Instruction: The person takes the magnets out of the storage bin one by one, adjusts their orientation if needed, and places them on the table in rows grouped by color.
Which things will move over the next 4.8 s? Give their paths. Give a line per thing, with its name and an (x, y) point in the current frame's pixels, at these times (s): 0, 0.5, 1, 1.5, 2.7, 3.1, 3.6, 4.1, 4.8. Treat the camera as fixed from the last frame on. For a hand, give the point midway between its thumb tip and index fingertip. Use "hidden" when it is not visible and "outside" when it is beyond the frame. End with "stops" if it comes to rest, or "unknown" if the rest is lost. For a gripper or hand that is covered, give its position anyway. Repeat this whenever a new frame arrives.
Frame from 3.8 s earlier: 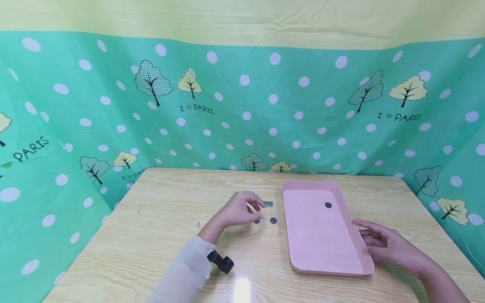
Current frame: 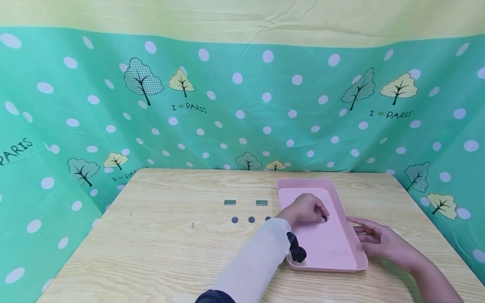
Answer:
round black magnet: (324, 219) (324, 215) (329, 212) (322, 208) (307, 209) (296, 211) (284, 218) (265, 215) (236, 214)
left hand: (325, 221) (325, 219) (329, 215) (322, 212) (308, 212) (297, 215) (285, 221) (265, 219) (236, 217)

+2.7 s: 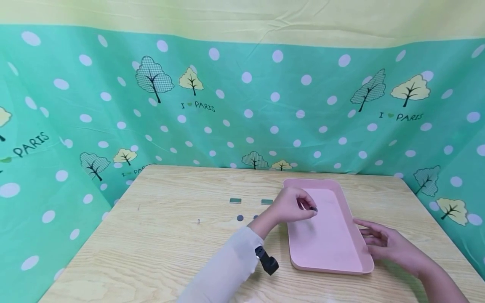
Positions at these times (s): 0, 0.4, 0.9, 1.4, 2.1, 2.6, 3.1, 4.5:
round black magnet: (314, 210) (302, 211) (291, 217) (271, 214) (243, 212) (232, 211) (226, 213) (223, 217)
left hand: (314, 213) (303, 215) (291, 220) (271, 217) (243, 215) (232, 215) (225, 216) (217, 219)

